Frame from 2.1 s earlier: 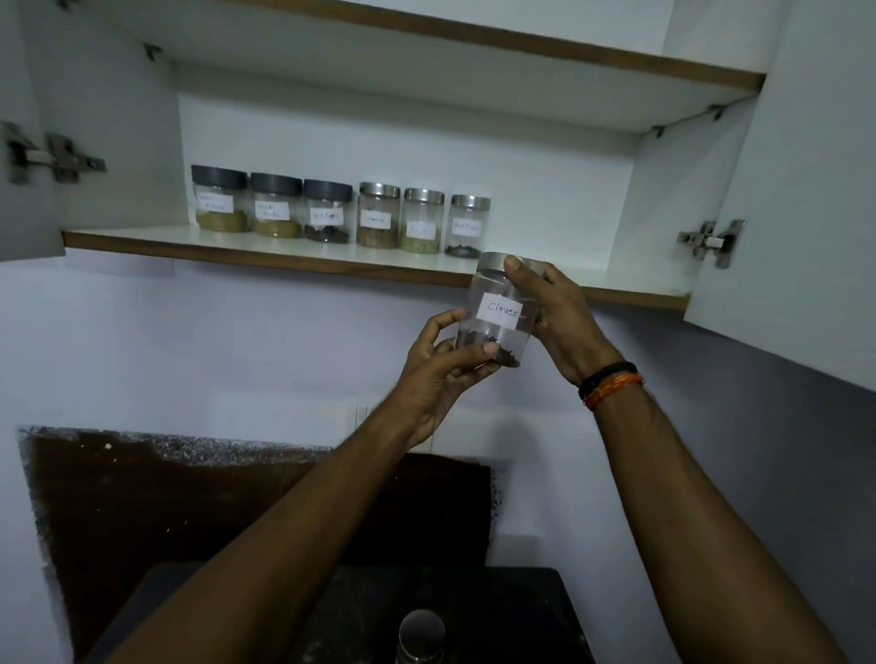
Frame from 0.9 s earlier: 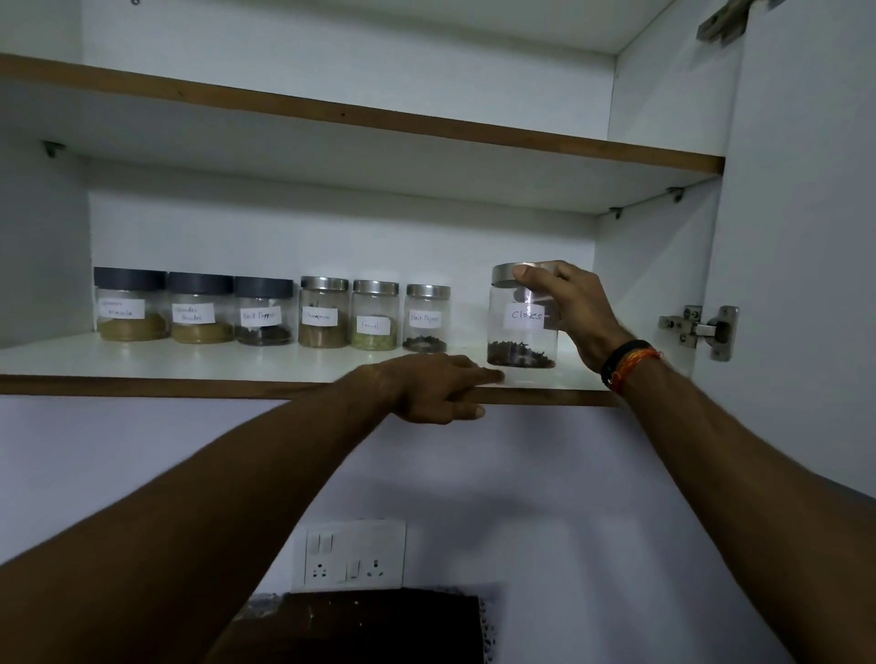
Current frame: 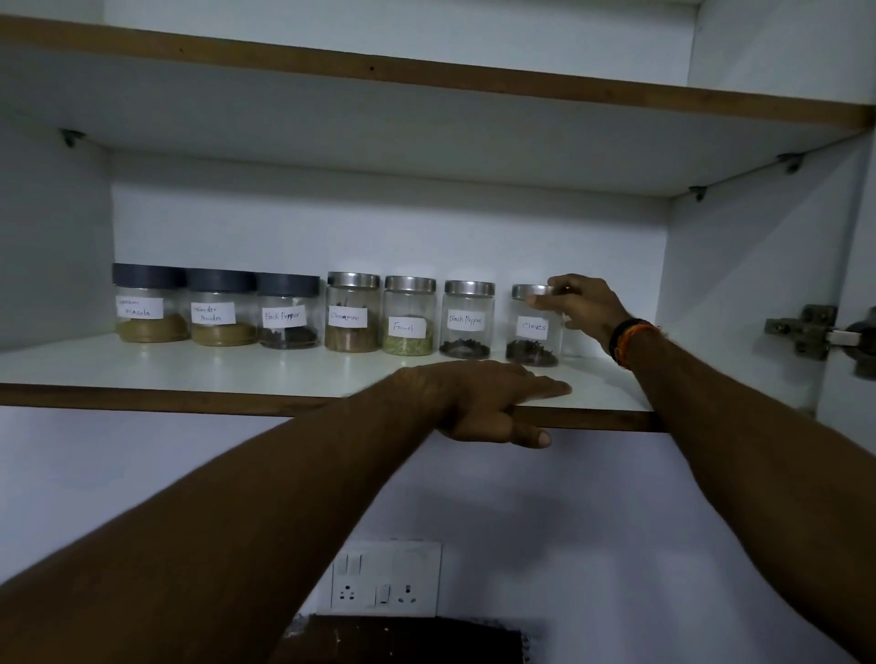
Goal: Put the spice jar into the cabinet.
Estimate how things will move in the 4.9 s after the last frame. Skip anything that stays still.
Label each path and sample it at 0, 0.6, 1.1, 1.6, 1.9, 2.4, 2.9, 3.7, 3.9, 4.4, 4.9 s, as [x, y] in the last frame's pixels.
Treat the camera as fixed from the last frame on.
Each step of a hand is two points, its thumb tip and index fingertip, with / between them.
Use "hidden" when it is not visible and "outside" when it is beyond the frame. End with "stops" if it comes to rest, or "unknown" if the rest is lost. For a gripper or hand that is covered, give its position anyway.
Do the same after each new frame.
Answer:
left hand: [547, 432]/[564, 378] [546, 431]/[560, 375] [545, 431]/[556, 375] [555, 418]/[558, 382] [569, 426]/[565, 395] [511, 567]/[547, 477] outside outside outside outside outside
right hand: [530, 298]/[542, 300] [520, 300]/[528, 295] [522, 294]/[542, 268] [536, 305]/[538, 285] [571, 374]/[584, 322] outside outside outside outside outside outside

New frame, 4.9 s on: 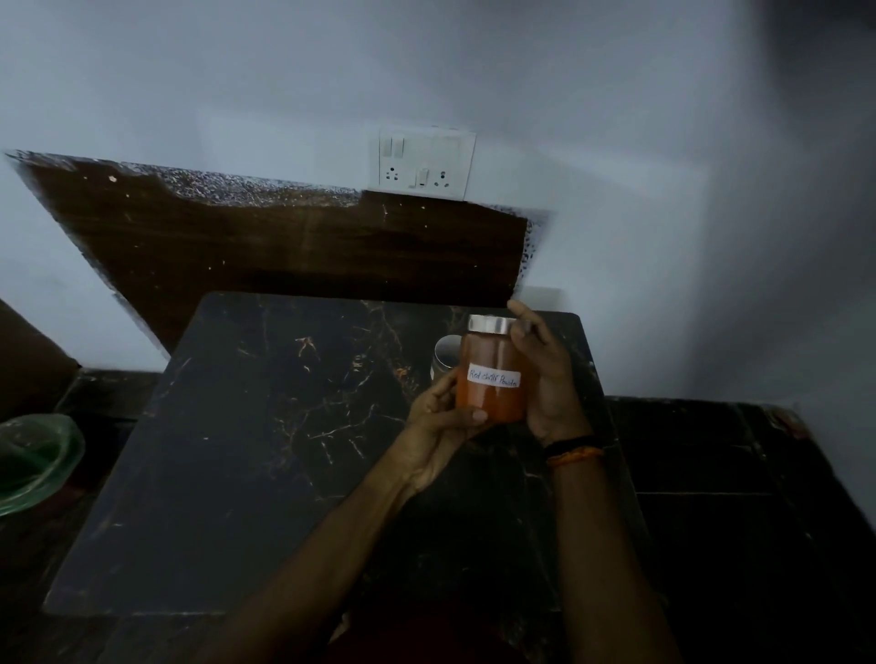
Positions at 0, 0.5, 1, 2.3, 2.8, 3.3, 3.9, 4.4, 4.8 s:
steel-lidded jar of red chilli powder: [494, 370] [492, 319] [508, 258] outside outside outside outside outside outside
left hand: [487, 417]/[483, 365] [495, 375]/[473, 308] [509, 319]/[481, 246] outside outside outside outside outside outside
right hand: [509, 333]/[511, 307] [519, 271]/[506, 252] [543, 201]/[525, 188] outside outside outside outside outside outside

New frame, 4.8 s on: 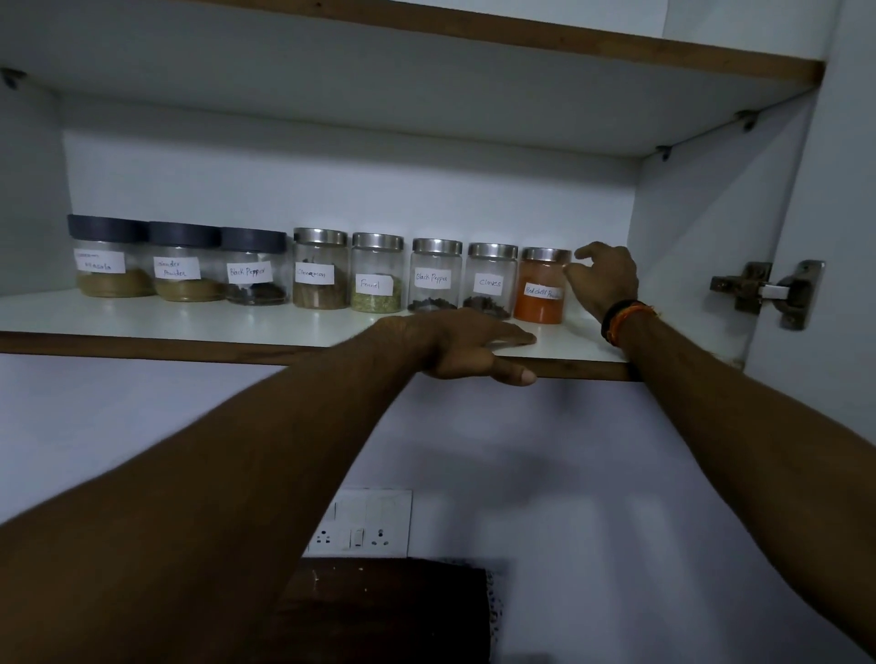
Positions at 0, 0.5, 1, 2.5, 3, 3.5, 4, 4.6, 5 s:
left hand: [530, 369]/[530, 331] [524, 373]/[512, 346] [422, 617]/[440, 525] outside outside outside outside outside outside
right hand: [565, 262]/[577, 256] [561, 311]/[541, 298] [495, 572]/[472, 540] outside outside outside outside outside [578, 653]/[541, 579]

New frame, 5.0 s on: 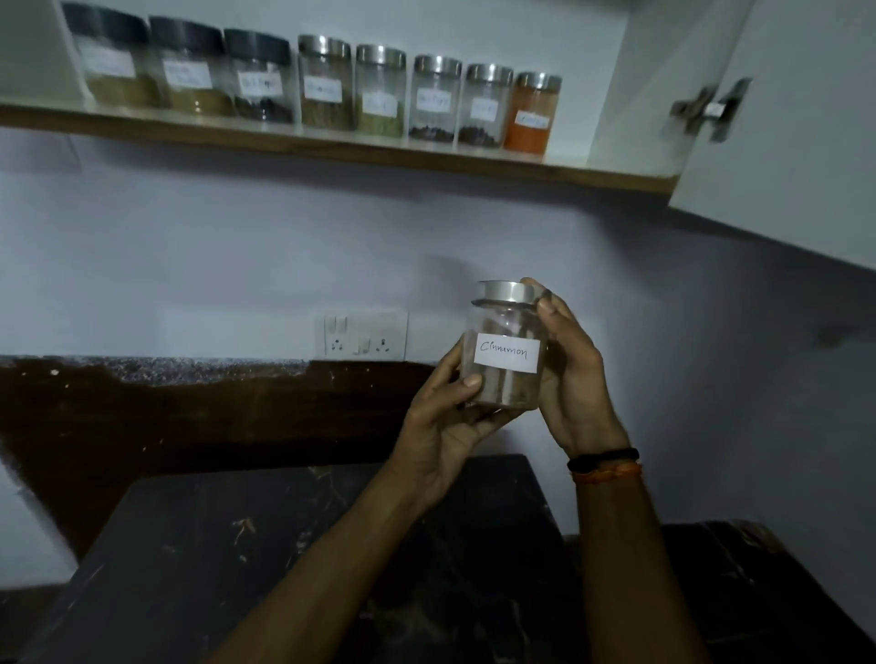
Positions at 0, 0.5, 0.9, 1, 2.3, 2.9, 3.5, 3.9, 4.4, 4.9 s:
clear steel-lidded jar labelled Cinnamon: [504, 346] [587, 184] [615, 151] [623, 147] [587, 111] stops
left hand: [487, 379]/[486, 340] [542, 240]/[539, 197] [567, 208]/[566, 164] [572, 203]/[573, 158] [578, 187]/[580, 155] [578, 186]/[579, 154] [577, 185]/[579, 153] [576, 187]/[578, 155] [577, 187]/[579, 155] [555, 189]/[555, 163]
right hand: [539, 306]/[520, 288] [621, 155]/[608, 131] [637, 113]/[622, 103] [635, 114]/[622, 105] [586, 92]/[598, 86] [589, 99]/[596, 83] [590, 99]/[596, 81] [584, 109]/[595, 83] [597, 93]/[616, 67] [590, 126]/[593, 106]

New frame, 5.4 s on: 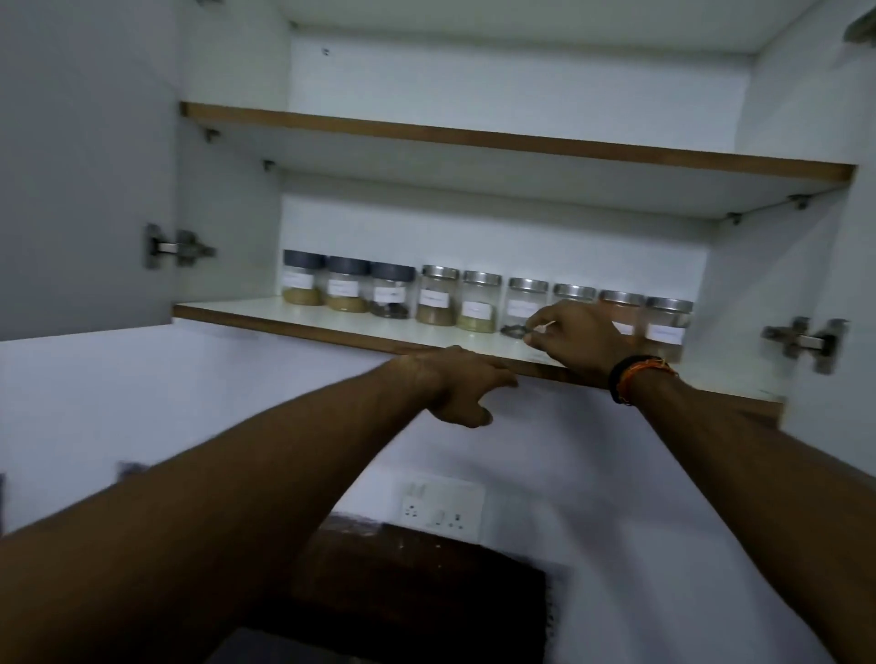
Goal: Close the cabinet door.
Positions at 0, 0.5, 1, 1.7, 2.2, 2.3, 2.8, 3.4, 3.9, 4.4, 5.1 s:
wood-grain cabinet door with white inner face: [82, 171] [82, 171] [82, 171] outside outside outside outside [271, 71] [299, 115] [306, 145] [281, 157]
left hand: [490, 412]/[516, 371] [208, 363]/[238, 322] outside outside outside outside outside [372, 263]/[311, 164] [413, 316]/[401, 238] [415, 328]/[415, 263] [441, 337]/[450, 274]
right hand: [527, 336]/[528, 329] [247, 274]/[250, 260] outside outside outside outside outside [350, 73]/outside [435, 164]/[439, 103] [430, 209]/[455, 148] [475, 213]/[483, 199]

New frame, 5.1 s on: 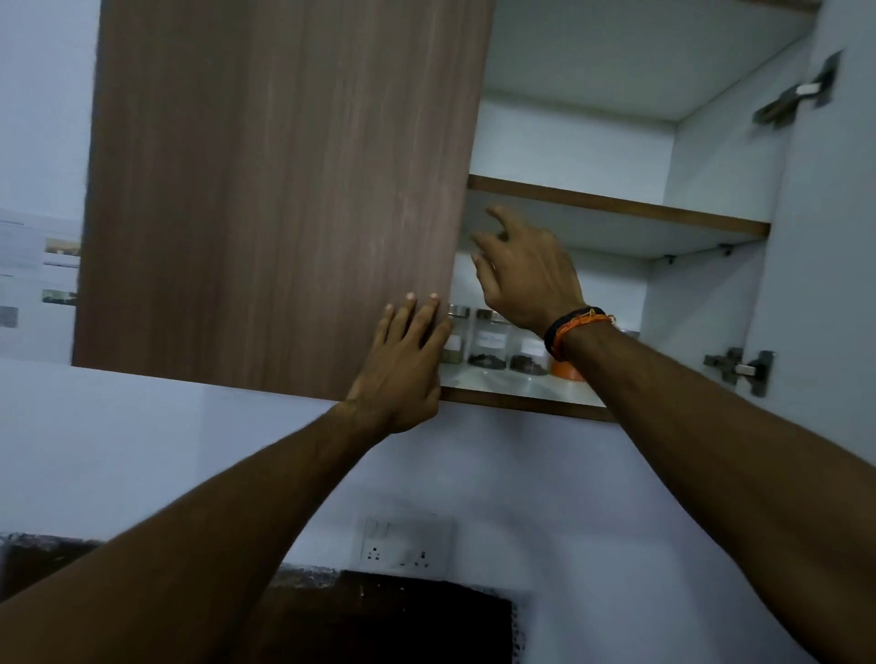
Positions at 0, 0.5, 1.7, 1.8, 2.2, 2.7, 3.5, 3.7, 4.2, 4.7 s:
wood-grain cabinet door with white inner face: [281, 192] [279, 213] stops
wood-grain cabinet door with white inner face: [828, 240] [828, 240] outside outside outside [775, 212] [693, 225] [669, 234] [651, 256] [662, 245]
left hand: [441, 376]/[449, 313] [772, 444]/[797, 407] outside outside outside [711, 421]/[668, 265] [511, 367]/[472, 286] [477, 395]/[476, 310] [468, 391]/[470, 316] [456, 399]/[473, 312]
right hand: [478, 255]/[482, 242] [838, 228]/[844, 233] outside unknown

